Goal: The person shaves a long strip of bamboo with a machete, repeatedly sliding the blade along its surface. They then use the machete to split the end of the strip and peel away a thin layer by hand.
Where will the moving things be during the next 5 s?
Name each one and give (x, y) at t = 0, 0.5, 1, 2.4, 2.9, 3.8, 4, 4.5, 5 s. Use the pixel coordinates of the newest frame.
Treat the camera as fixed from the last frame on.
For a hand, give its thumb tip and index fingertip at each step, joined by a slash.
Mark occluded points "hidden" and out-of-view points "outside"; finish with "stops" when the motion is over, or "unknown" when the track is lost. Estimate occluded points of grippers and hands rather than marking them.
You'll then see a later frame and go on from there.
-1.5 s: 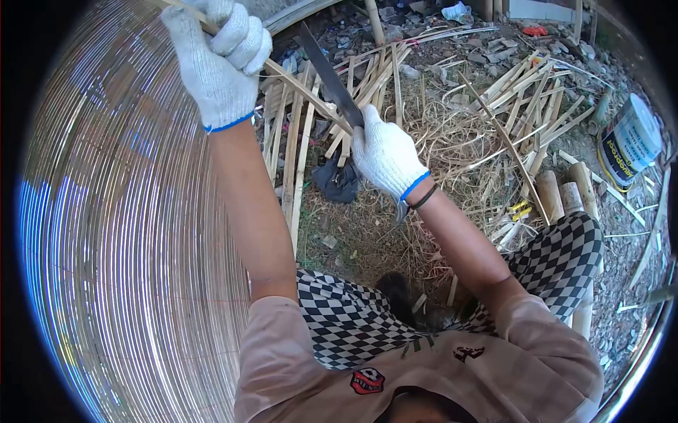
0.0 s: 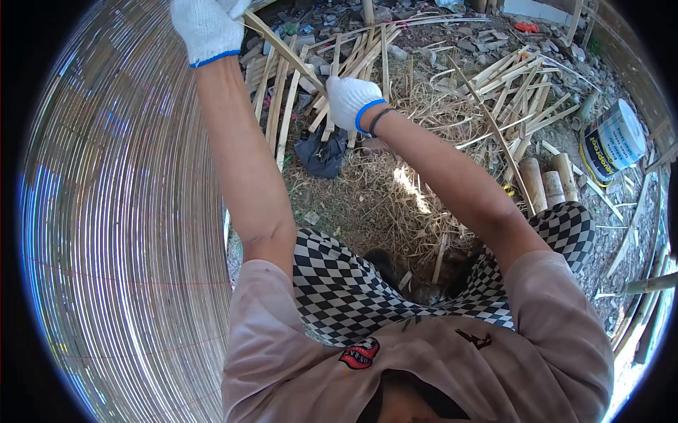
long pale bamboo strip: (284, 50) (276, 74) (290, 68) (253, 86) (236, 96) (235, 103) (234, 105) (258, 89) (283, 64)
dark-bladed machete: (327, 85) (317, 93) (331, 93) (327, 111) (355, 135) (364, 134) (338, 136) (351, 132) (386, 159)
left hand: outside (130, 1)/outside outside (86, 48)/(105, 60) (76, 67)/(95, 85) (75, 86)/(97, 100) (78, 84)/(99, 100) (89, 55)/(110, 74) (109, 17)/(153, 11)
right hand: (338, 107)/(341, 93) (335, 112)/(340, 99) (339, 117)/(345, 108) (350, 141)/(355, 135) (367, 151)/(372, 155) (366, 148)/(375, 157) (365, 151)/(371, 154) (371, 155)/(379, 164) (386, 172)/(385, 180)

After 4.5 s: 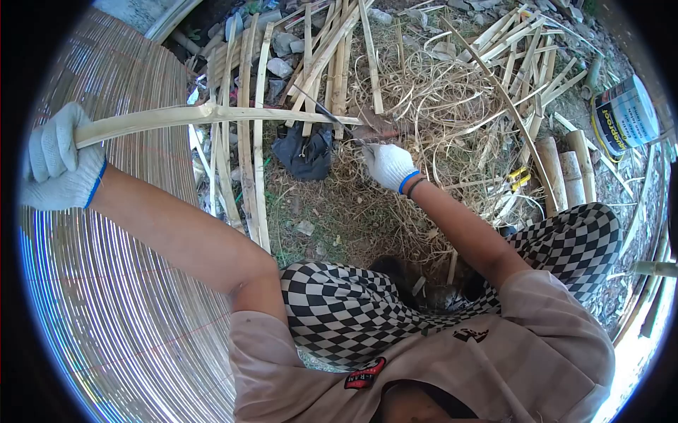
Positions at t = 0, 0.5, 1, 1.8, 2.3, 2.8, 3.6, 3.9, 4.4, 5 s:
long pale bamboo strip: (209, 112) (222, 84) (203, 99) (193, 119) (179, 135) (180, 126) (178, 146) (179, 129) (183, 126) (182, 123)
dark-bladed machete: (341, 125) (386, 153) (360, 109) (284, 72) (273, 69) (273, 78) (287, 99) (279, 94) (262, 95) (289, 97)
right hand: (368, 151)/(379, 158) (387, 170)/(387, 177) (375, 141)/(373, 139) (313, 103)/(327, 89) (294, 101)/(311, 90) (295, 114)/(310, 101) (304, 120)/(319, 109) (292, 112)/(301, 100) (275, 112)/(292, 103) (309, 116)/(321, 108)

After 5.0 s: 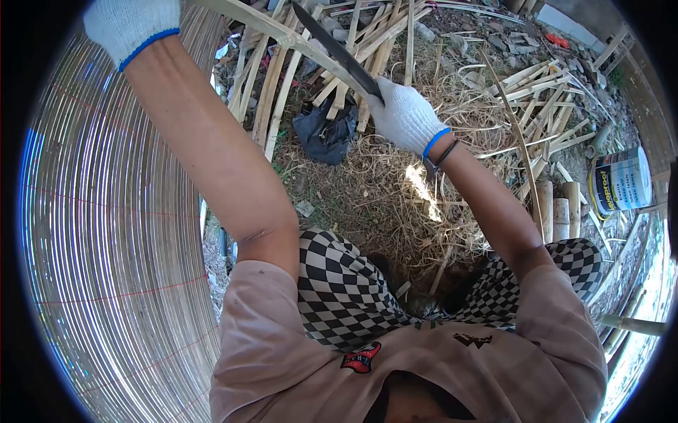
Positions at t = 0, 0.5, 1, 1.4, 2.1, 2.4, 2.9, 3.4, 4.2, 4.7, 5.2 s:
long pale bamboo strip: (289, 38) (301, 34) (257, 54) (247, 57) (254, 47) (263, 41) (343, 17) (326, 13) (322, 18) (324, 22) (300, 30)
dark-bladed machete: (356, 72) (372, 84) (384, 106) (400, 115) (402, 119) (402, 132) (416, 148) (366, 29) (353, 39) (373, 74) (372, 87)
right hand: (370, 93)/(379, 92) (390, 118)/(396, 114) (394, 139)/(400, 138) (398, 143)/(402, 143) (398, 142)/(400, 143) (401, 147)/(405, 151) (414, 155)/(413, 166) (379, 60)/(382, 64) (364, 67)/(373, 71) (375, 100)/(381, 97) (370, 106)/(374, 109)

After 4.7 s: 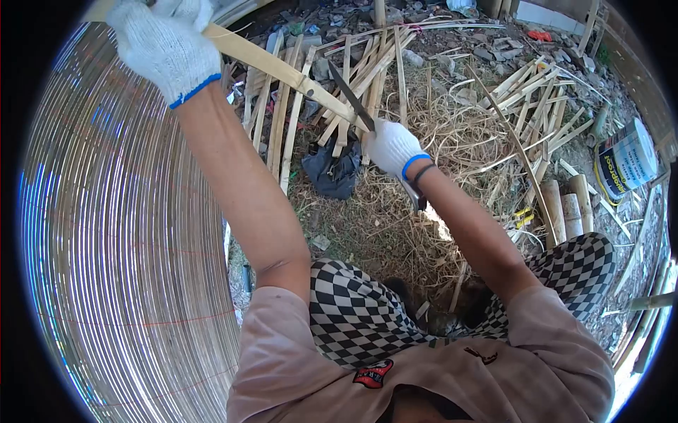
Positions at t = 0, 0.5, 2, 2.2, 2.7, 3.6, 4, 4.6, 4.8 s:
long pale bamboo strip: (301, 82) (286, 87) (226, 39) outside (472, 21) (514, 63) (483, 57) outside (249, 48)
dark-bladed machete: (361, 112) (364, 124) (410, 169) stops
left hand: (129, 0)/outside (98, 45)/(140, 34) unknown
right hand: (368, 136)/(374, 132) (366, 141)/(371, 143) (480, 128)/(488, 106) (508, 58)/(475, 84) (567, 34)/(542, 33) (534, 44)/(514, 54) (539, 39)/(520, 46) (511, 24)/(482, 29) (416, 130)/(429, 128)

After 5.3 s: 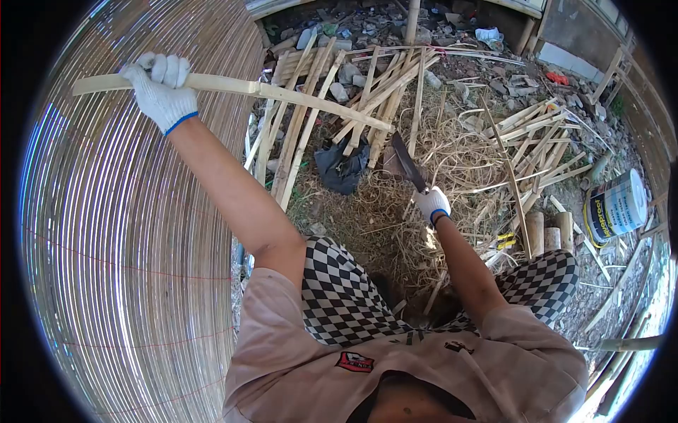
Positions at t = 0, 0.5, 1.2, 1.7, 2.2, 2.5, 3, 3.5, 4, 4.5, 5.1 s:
long pale bamboo strip: (255, 89) (314, 75) (385, 74) (377, 77) (373, 74) (377, 73) (381, 73) (365, 74) (355, 72) (342, 73) (351, 72)
dark-bladed machete: (413, 173) (421, 143) (375, 99) (362, 89) (371, 95) (384, 115) (372, 112) (381, 136) (399, 159) (386, 142) (412, 186)
left hand: (122, 65)/(151, 63) outside outside outside outside outside outside outside outside outside/(283, 5) outside
right hand: (416, 195)/(427, 197) (415, 172)/(417, 166) (376, 136)/(386, 127) (367, 132)/(375, 119) (373, 135)/(378, 124) (378, 141)/(383, 134) (382, 153)/(387, 146) (387, 165)/(392, 161) (391, 172)/(394, 171) (390, 176)/(395, 174) (405, 191)/(415, 190)

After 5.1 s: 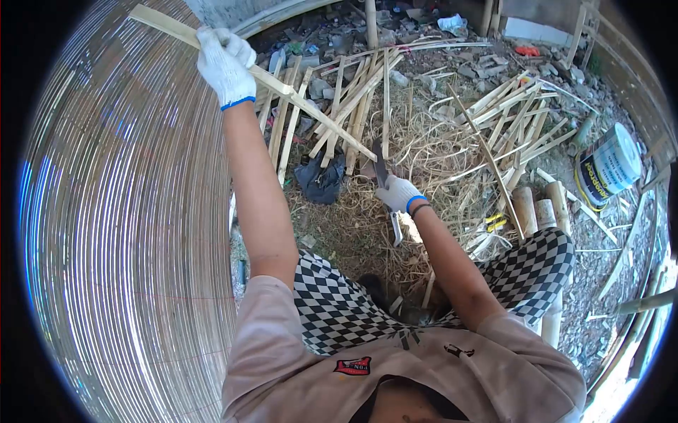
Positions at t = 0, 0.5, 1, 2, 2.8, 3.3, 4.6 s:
long pale bamboo strip: (287, 92) (314, 5) (413, 77) (445, 76) (407, 69) (322, 87) (430, 76)
left hand: (199, 28)/(224, 41) (164, 61)/(204, 30) (319, 40)/(312, 64) (449, 87)/(445, 100) (338, 84)/(335, 102) (208, 38)/(266, 5) (461, 67)/(459, 33)
right hand: (377, 192)/(389, 189) (495, 16)/(471, 14) (528, 51)/(504, 51) (499, 52)/(478, 49) (533, 61)/(508, 60) (459, 63)/(441, 60) (416, 83)/(412, 70)

